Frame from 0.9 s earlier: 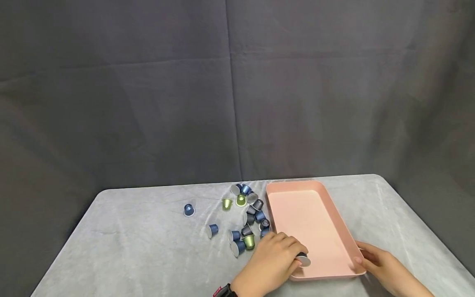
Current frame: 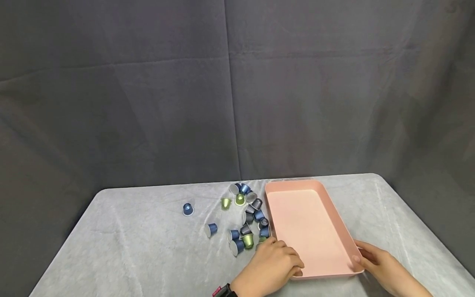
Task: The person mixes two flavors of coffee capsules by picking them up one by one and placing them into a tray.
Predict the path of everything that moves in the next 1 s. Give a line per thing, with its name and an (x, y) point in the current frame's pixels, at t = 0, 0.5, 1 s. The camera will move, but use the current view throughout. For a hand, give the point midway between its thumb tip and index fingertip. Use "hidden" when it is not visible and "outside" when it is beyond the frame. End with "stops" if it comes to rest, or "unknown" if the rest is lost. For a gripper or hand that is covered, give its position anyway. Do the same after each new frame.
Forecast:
left hand: (299, 261) (284, 244) (249, 216)

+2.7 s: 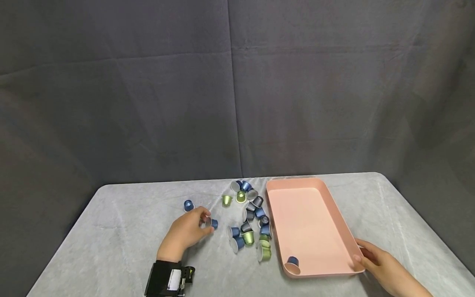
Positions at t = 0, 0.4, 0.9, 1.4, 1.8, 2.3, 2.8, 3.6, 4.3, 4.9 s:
blue coffee capsule: (212, 224) (212, 218) (230, 218) (261, 230) (289, 252) (290, 255) (292, 256) (285, 242) stops
left hand: (215, 219) (219, 215) (234, 215) (265, 226) (289, 245) (288, 245) (290, 249) (271, 229) (241, 219) (236, 225)

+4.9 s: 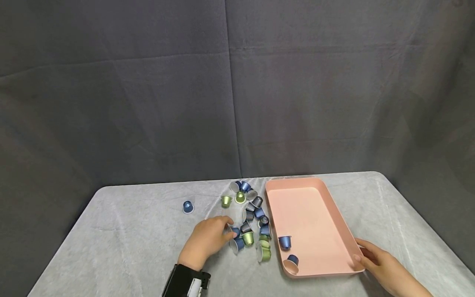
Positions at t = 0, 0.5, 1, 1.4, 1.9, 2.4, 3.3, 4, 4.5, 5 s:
blue coffee capsule: (235, 232) (234, 231) (239, 223) (257, 227) (285, 247) (292, 255) (293, 256) (289, 253) stops
left hand: (236, 226) (235, 226) (242, 220) (260, 222) (285, 239) (290, 247) (290, 248) (278, 238) (260, 226) (242, 238)

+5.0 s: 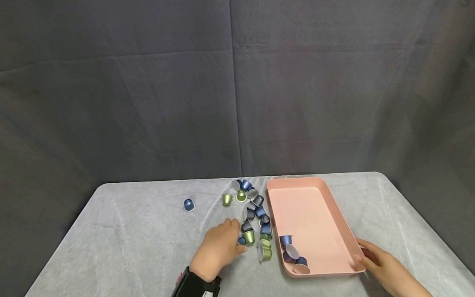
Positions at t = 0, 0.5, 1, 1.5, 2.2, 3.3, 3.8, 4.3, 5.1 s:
blue coffee capsule: (240, 242) (240, 242) (238, 241) (235, 236) (250, 235) (281, 250) (290, 258) (297, 264) (298, 266)
left hand: (242, 237) (241, 240) (238, 239) (237, 233) (254, 231) (283, 246) (289, 253) (294, 257) (286, 245)

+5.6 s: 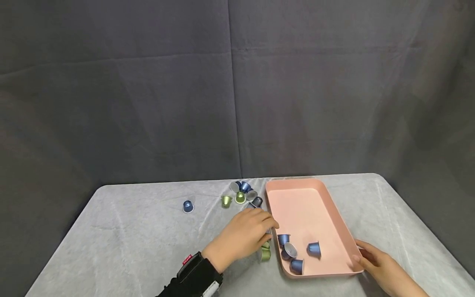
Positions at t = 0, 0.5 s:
left hand: (273, 227) (265, 207)

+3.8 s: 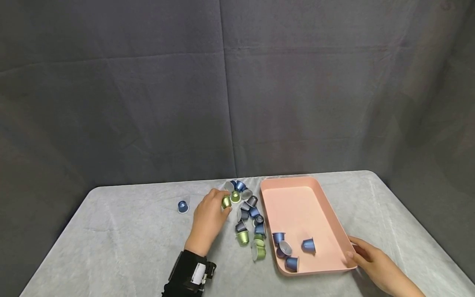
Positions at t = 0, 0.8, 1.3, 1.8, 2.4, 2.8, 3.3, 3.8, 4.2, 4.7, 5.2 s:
green coffee capsule: (226, 201) (243, 209) (269, 226) (291, 246) (298, 256) (297, 255) (300, 251) stops
left hand: (232, 198) (248, 205) (271, 224) (290, 241) (291, 246) (290, 245) (288, 243) (276, 231) (255, 215) (225, 205) (202, 201)

